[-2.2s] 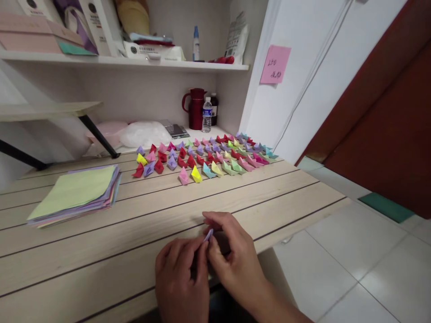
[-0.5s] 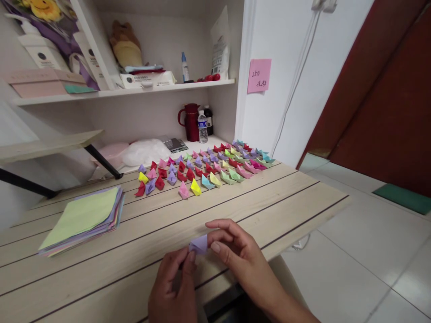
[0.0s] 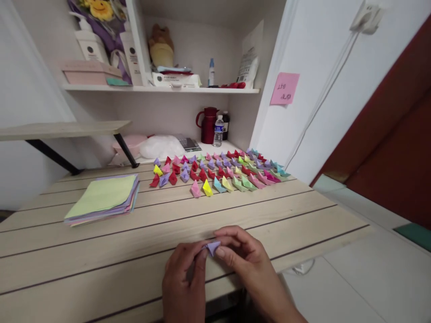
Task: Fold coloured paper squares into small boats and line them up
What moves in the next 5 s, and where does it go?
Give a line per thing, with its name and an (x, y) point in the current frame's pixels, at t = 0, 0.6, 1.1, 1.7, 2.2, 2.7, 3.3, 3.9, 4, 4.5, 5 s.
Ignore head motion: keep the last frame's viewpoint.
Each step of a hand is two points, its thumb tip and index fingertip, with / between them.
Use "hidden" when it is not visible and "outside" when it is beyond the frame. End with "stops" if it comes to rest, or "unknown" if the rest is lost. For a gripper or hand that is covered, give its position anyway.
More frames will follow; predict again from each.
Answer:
purple origami paper boat: (213, 247) (227, 238) (217, 247) (210, 247) (205, 246) (209, 248) (210, 249) (211, 255) (212, 255) (201, 257) (204, 256)
left hand: (206, 249)/(208, 243) (207, 248)/(211, 251) (201, 247)/(214, 253) (204, 242)/(215, 249) (210, 247)/(208, 245) (211, 248)/(210, 248) (208, 246)/(212, 247) (208, 248)/(213, 254) (207, 250)/(212, 250) (200, 245)/(205, 250) (205, 244)/(208, 250)
right hand: (215, 247)/(214, 239) (231, 238)/(234, 236) (223, 245)/(224, 245) (219, 247)/(219, 248) (219, 258)/(217, 235) (218, 259)/(213, 235) (223, 258)/(209, 240) (227, 257)/(209, 254) (227, 255)/(210, 252) (214, 262)/(201, 256) (218, 269)/(203, 266)

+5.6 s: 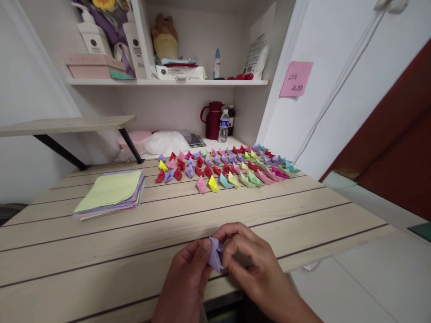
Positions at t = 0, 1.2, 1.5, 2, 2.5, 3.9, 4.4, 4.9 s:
purple origami paper boat: (215, 254) (217, 240) (218, 242) (217, 250) (218, 259) (217, 257) (217, 257) (218, 265)
left hand: (216, 240)/(219, 250) (215, 251)/(212, 234) (215, 253)/(218, 241) (210, 244)/(208, 247) (214, 250)/(215, 251) (209, 247)/(211, 248) (209, 261)/(213, 255) (206, 272)/(216, 264)
right hand: (226, 256)/(227, 268) (227, 239)/(221, 242) (226, 240)/(219, 245) (220, 244)/(220, 250) (219, 248)/(218, 255) (215, 255)/(215, 256) (214, 256)/(216, 256) (214, 265)/(216, 265)

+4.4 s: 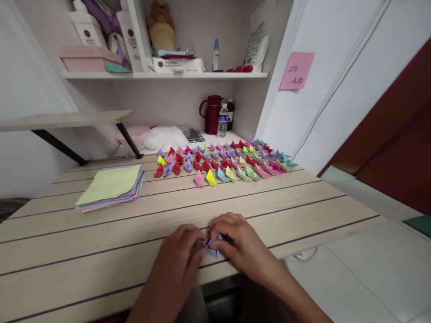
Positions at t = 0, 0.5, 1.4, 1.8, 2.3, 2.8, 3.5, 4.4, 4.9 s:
purple origami paper boat: (212, 246) (213, 253) (219, 250) (221, 251) (222, 251) (224, 251) (224, 253) (229, 256) (228, 259)
left hand: (205, 249)/(208, 244) (202, 260)/(211, 252) (205, 256)/(216, 247) (204, 249)/(217, 246) (214, 257)/(222, 250) (215, 255)/(220, 248) (219, 259)/(222, 251) (219, 276)/(223, 257) (220, 272)/(232, 259)
right hand: (209, 245)/(211, 245) (209, 253)/(211, 253) (225, 255)/(217, 242) (224, 247)/(220, 247) (226, 245)/(225, 246) (220, 247)/(222, 248) (226, 249)/(226, 249) (235, 272)/(226, 256) (231, 272)/(237, 266)

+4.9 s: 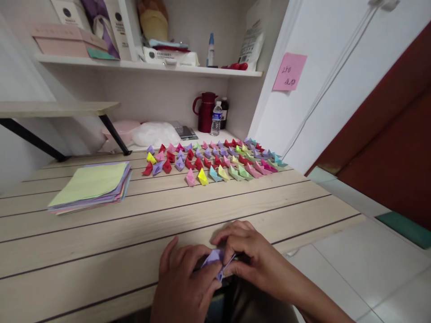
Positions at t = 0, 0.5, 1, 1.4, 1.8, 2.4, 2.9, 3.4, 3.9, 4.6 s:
purple origami paper boat: (217, 263) (219, 259) (212, 253) (217, 257) (217, 257) (217, 258) (212, 260) stops
left hand: (209, 276)/(221, 263) (209, 266)/(217, 263) (211, 258)/(210, 248) (201, 268)/(206, 255) (197, 263)/(209, 251) (193, 263)/(210, 255) (199, 263)/(204, 262) (196, 269)/(201, 266) (197, 271)/(205, 264) (204, 266)/(211, 269)
right hand: (220, 277)/(227, 270) (221, 263)/(227, 267) (221, 256)/(226, 253) (229, 257)/(226, 264) (227, 258)/(225, 264) (227, 259)/(225, 263) (221, 262)/(221, 262) (226, 265)/(216, 269) (224, 264)/(214, 269) (216, 262)/(221, 266)

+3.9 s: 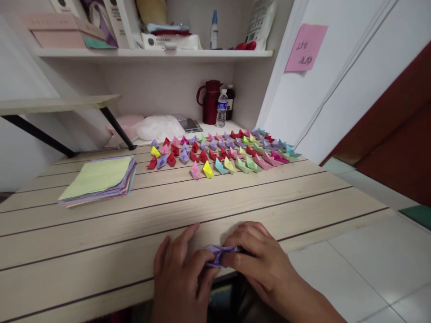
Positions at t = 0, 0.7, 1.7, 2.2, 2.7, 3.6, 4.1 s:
left hand: (202, 265)/(211, 258) (210, 260)/(217, 263) (214, 261)/(217, 262) (211, 256)/(203, 227) (204, 248)/(199, 223) (199, 286)/(221, 258) (196, 292)/(221, 261)
right hand: (231, 259)/(220, 264) (222, 256)/(228, 260) (226, 252)/(232, 255) (219, 254)/(216, 239) (220, 245)/(228, 249) (240, 238)/(227, 240) (238, 284)/(218, 258)

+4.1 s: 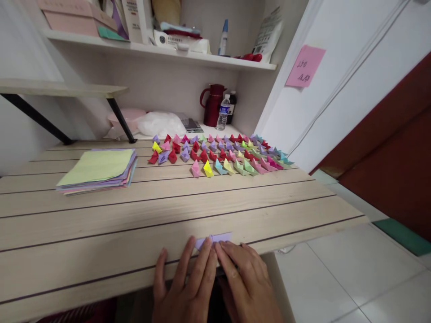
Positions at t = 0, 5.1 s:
left hand: (194, 281)/(218, 254) (205, 267)/(204, 243)
right hand: (233, 274)/(216, 251) (221, 270)/(206, 253)

